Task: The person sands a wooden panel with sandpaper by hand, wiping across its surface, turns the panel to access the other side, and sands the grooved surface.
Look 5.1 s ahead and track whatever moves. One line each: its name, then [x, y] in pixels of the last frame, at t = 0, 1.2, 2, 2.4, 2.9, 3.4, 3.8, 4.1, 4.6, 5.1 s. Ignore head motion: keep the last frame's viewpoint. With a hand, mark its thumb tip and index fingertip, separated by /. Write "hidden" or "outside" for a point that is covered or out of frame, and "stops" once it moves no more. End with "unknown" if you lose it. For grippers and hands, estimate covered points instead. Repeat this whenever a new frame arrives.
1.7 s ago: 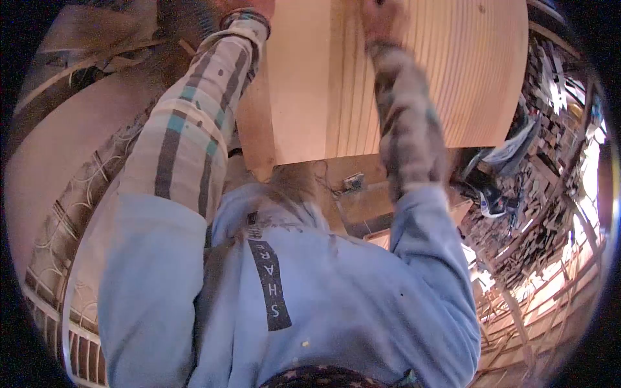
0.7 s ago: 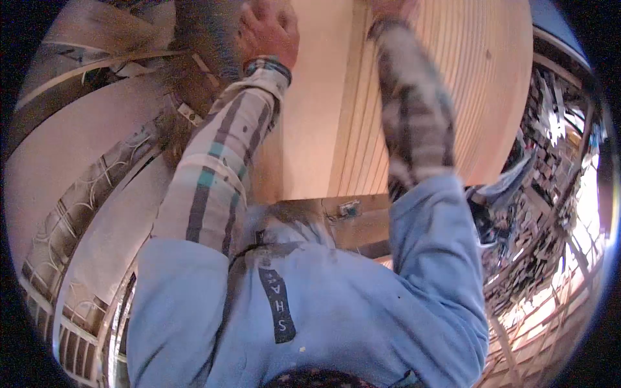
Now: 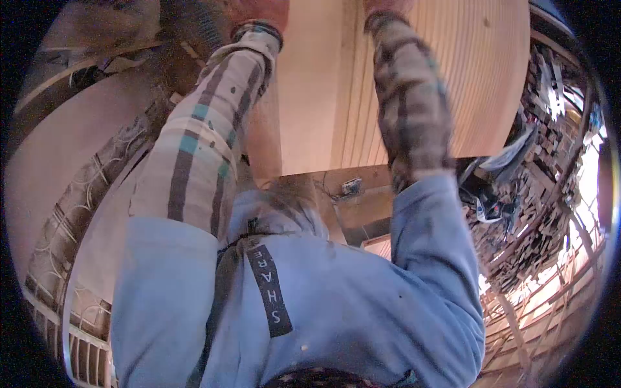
folded reddish-brown sandpaper: hidden [397, 139] [406, 93] outside outside [397, 143] outside [392, 155] outside [386, 94]
right hand: outside [397, 137]/[401, 131] [407, 94]/[409, 89] outside outside [397, 137]/[400, 127] outside [389, 153]/[393, 150] outside [385, 88]/[388, 80]

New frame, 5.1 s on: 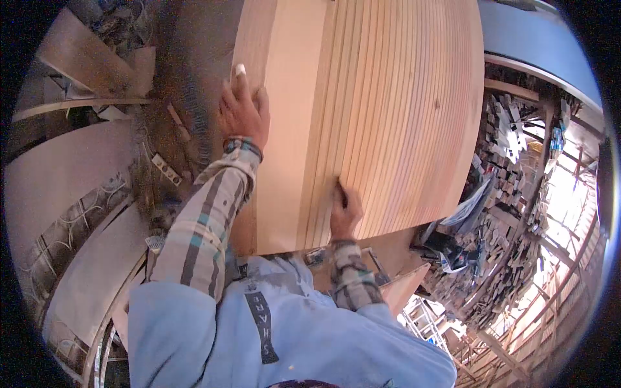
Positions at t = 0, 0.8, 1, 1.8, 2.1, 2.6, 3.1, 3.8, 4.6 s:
folded reddish-brown sandpaper: [341, 191] [328, 256] [377, 247] [376, 224] [392, 152] [366, 252] [419, 231] [421, 215] [390, 294]
left hand: [260, 90]/[240, 69] [258, 91]/[239, 75] [266, 87]/[247, 68] [260, 83]/[238, 63] [259, 84]/[239, 61] [234, 77]/[220, 58] [328, 96]/[323, 75] [327, 97]/[325, 77] [332, 94]/[329, 73]
right hand: [340, 186]/[343, 180] [330, 250]/[333, 247] [370, 249]/[373, 246] [374, 218]/[377, 213] [390, 151]/[392, 149] [366, 249]/[368, 245] [419, 231]/[422, 229] [423, 213]/[425, 210] [386, 289]/[384, 289]

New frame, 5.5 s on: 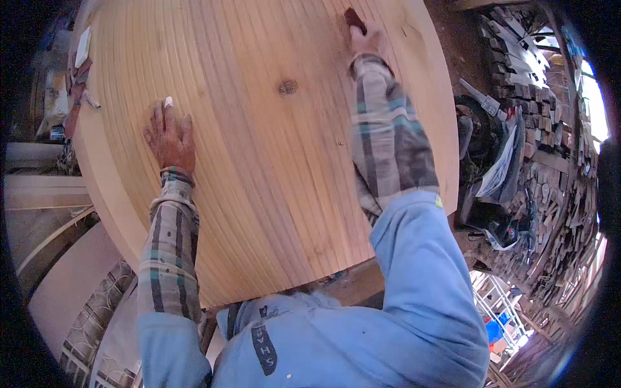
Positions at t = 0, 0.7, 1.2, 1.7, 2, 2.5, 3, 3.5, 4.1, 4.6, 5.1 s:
folded reddish-brown sandpaper: [354, 20] [331, 4] outside [388, 235] [376, 109] [350, 275] [331, 184] [323, 228] [317, 291] [310, 285] [309, 303]
left hand: [185, 118]/[166, 101] [185, 120]/[165, 104] [186, 120]/[169, 104] [188, 116]/[170, 100] [186, 112]/[170, 96] [189, 146]/[178, 129] [182, 182]/[172, 165] [179, 187]/[167, 170] stops
right hand: [354, 36]/[363, 36] [332, 13]/[339, 6] outside [387, 229]/[388, 218] [374, 137]/[380, 129] [350, 279]/[355, 271] [324, 214]/[335, 201] [320, 242]/[326, 236] [313, 288]/[317, 283] [306, 281]/[309, 276] [305, 299]/[308, 298]

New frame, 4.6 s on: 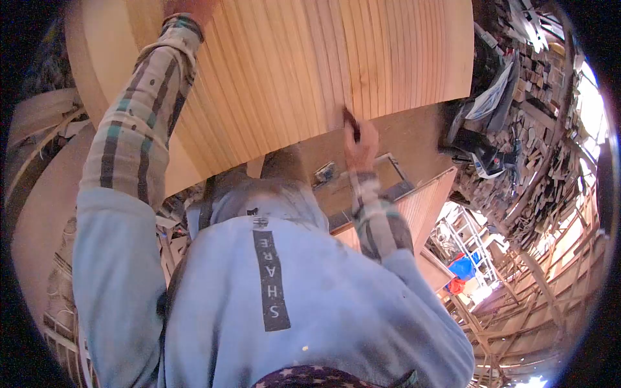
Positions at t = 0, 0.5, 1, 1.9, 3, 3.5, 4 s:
folded reddish-brown sandpaper: [351, 123] [348, 151] [340, 146] [365, 199] [435, 15] [396, 159] [440, 145]
left hand: outside outside outside outside outside outside [460, 77]/[466, 63]
right hand: [348, 116]/[351, 111] [342, 146]/[346, 144] [336, 143]/[340, 138] [364, 199]/[366, 197] [437, 17]/[437, 11] [398, 160]/[399, 160] [441, 147]/[438, 147]

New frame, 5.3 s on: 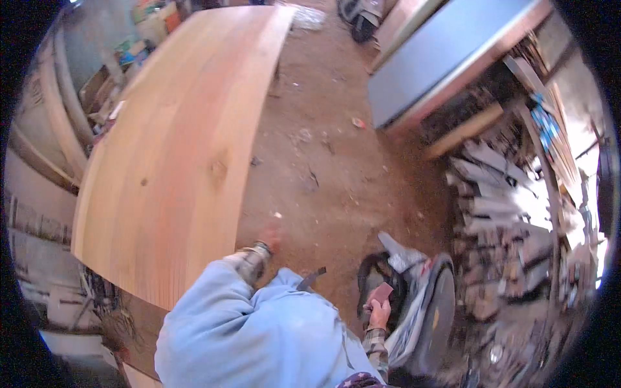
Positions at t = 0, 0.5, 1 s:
folded reddish-brown sandpaper: [381, 294] [316, 206] [265, 262]
left hand: [286, 234]/[280, 219] [322, 202]/[322, 201] [263, 258]/[262, 255]
right hand: [374, 298]/[374, 293] [327, 205]/[326, 206] [232, 229]/[231, 229]

